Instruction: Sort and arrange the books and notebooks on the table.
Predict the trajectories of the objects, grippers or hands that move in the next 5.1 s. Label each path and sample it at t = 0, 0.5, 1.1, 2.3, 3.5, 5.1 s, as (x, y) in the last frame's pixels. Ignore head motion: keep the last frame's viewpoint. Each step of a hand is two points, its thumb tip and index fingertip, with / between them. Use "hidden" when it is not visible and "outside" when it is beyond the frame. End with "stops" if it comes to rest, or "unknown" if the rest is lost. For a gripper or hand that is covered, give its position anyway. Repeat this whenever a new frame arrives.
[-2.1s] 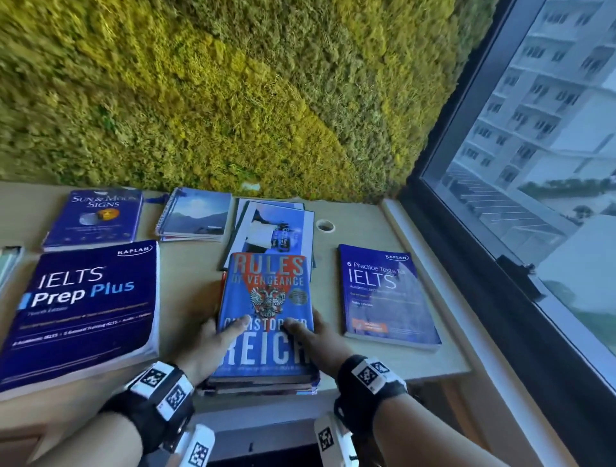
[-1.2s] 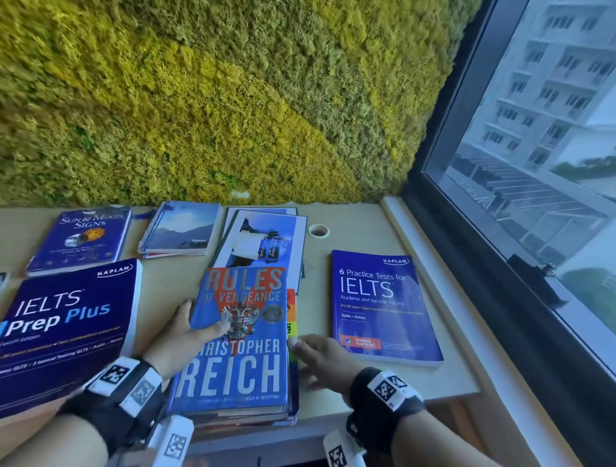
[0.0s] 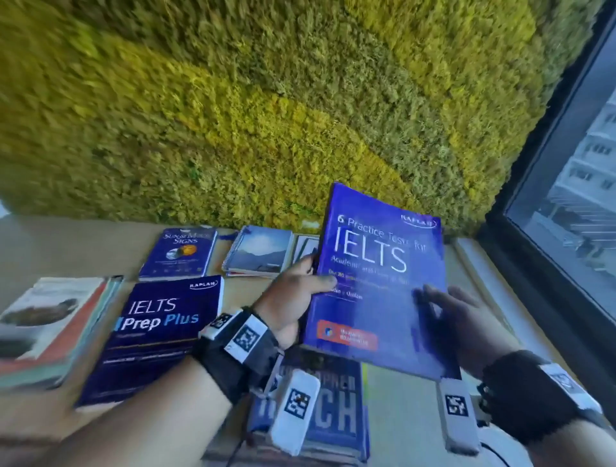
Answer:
Rules of Vengeance book pile: (327, 404) (327, 404) (327, 404) (224, 322) (106, 302) (106, 302)
6 Practice Tests for IELTS book: (382, 281) (191, 332) (189, 355) (161, 337) (161, 337) hidden
Sun & Moon Signs book: (180, 252) (180, 252) (180, 252) (180, 252) (180, 252) (164, 232)
left hand: (334, 288)/(341, 274) (114, 350)/(123, 343) (183, 356)/(177, 314) (213, 331)/(207, 317) (137, 261)/(140, 272) (91, 261)/(93, 218)
right hand: (423, 293)/(429, 300) (198, 335)/(205, 324) (187, 321)/(219, 299) (282, 327)/(278, 328) (222, 243)/(227, 255) (171, 234)/(181, 227)

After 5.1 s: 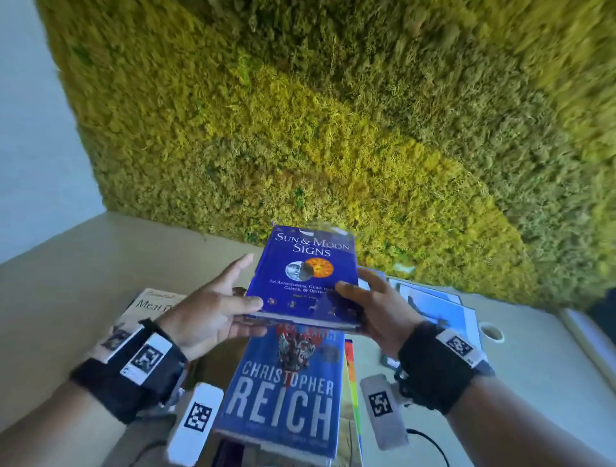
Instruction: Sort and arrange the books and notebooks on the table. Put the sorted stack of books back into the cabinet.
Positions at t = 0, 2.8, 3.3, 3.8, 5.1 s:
Rules of Vengeance book pile: (287, 385) hidden hidden outside outside
Sun & Moon Signs book: (307, 273) hidden hidden outside (317, 459)

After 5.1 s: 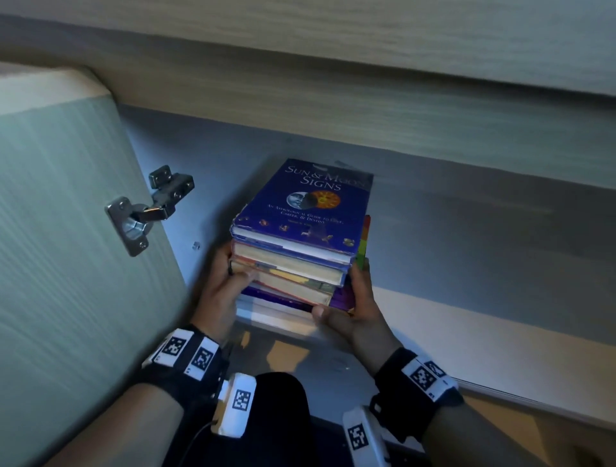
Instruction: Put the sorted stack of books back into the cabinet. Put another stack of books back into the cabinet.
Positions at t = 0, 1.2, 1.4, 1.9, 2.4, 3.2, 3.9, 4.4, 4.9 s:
Sun & Moon Signs book: (310, 204) (307, 206) (302, 205) (302, 206) (300, 205) (291, 208) stops
Meat Dishes book and magazine stack: outside outside outside outside outside outside outside (76, 31) outside
left hand: (256, 275)/(252, 246) (256, 268)/(252, 254) (251, 270)/(253, 261) (254, 265)/(255, 236) (263, 274)/(248, 236) (277, 290)/(285, 256) outside outside outside
right hand: (314, 308)/(338, 252) (323, 295)/(340, 252) (323, 294)/(342, 247) (330, 279)/(345, 224) (320, 296)/(354, 226) (392, 258)/(362, 258) outside outside outside

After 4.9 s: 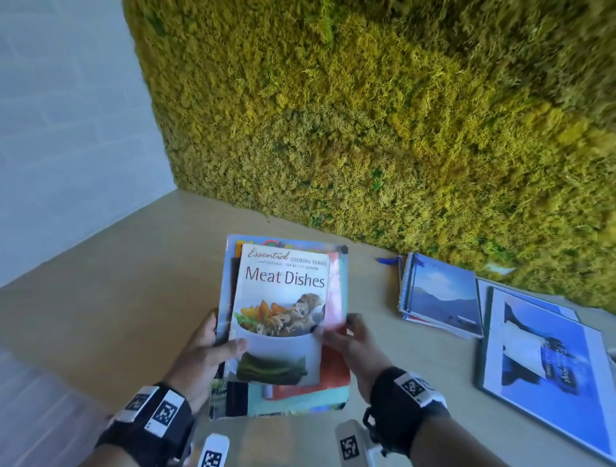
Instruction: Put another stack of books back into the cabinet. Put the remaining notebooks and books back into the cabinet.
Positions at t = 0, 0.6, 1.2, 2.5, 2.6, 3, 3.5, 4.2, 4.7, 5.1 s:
Meat Dishes book and magazine stack: (281, 325) (318, 326) (326, 335) outside outside outside outside outside outside outside
left hand: (251, 347)/(248, 314) (277, 350)/(271, 321) (283, 359)/(284, 324) outside/(377, 454) outside outside outside outside outside outside
right hand: (313, 331)/(330, 325) (377, 362)/(360, 346) (356, 368)/(355, 359) outside outside outside outside outside outside outside

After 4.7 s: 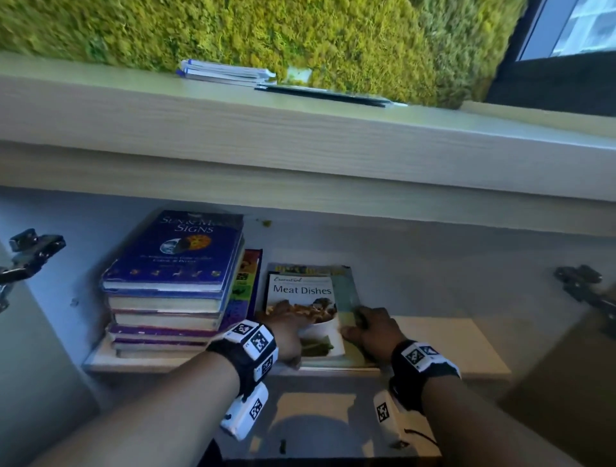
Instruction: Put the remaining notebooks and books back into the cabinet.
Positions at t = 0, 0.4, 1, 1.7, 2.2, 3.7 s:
stack of blue picture-cover folders: (325, 94) (325, 94) (325, 94) (331, 98) (339, 67) (383, 95)
left hand: (297, 365)/(311, 317) (291, 357)/(309, 316) outside (304, 74)/(289, 72) (284, 45)/(293, 32) (114, 133)/(170, 70)
right hand: (340, 330)/(351, 323) (347, 349)/(347, 333) (393, 42)/(386, 72) (364, 86)/(371, 102) (387, 59)/(399, 65) outside

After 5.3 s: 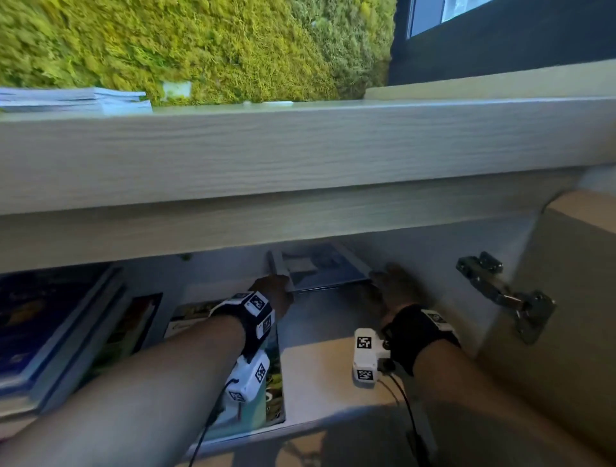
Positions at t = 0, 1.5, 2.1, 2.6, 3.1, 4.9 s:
stack of blue picture-cover folders: (320, 267) hidden hidden hidden hidden (293, 310)
stack of spiral notebooks with mountain cover: (72, 99) (72, 99) (78, 97) (78, 102) outside (353, 329)
left hand: (293, 291)/(285, 279) outside (28, 59)/(8, 81) outside/(21, 75) outside (310, 364)/(318, 362)
right hand: (356, 273)/(364, 270) outside (72, 65)/(108, 86) (60, 53)/(71, 59) outside (395, 344)/(399, 356)

